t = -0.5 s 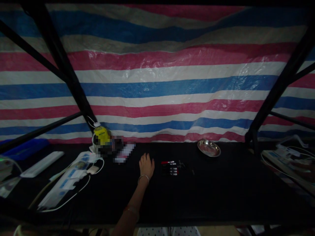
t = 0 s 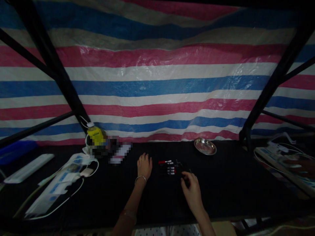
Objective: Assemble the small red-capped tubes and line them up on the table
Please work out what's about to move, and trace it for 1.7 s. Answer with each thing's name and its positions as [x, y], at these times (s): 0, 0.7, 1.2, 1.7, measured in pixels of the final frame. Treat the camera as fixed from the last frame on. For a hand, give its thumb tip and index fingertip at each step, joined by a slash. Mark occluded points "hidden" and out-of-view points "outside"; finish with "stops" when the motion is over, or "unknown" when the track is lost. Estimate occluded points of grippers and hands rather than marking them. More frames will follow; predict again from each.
left hand: [150, 158]/[149, 155] [175, 177]/[176, 167] [177, 171]/[178, 166] [178, 172]/[181, 172]
right hand: [182, 180]/[181, 176] [186, 170]/[185, 166] [182, 171]/[180, 167] [184, 171]/[181, 170]

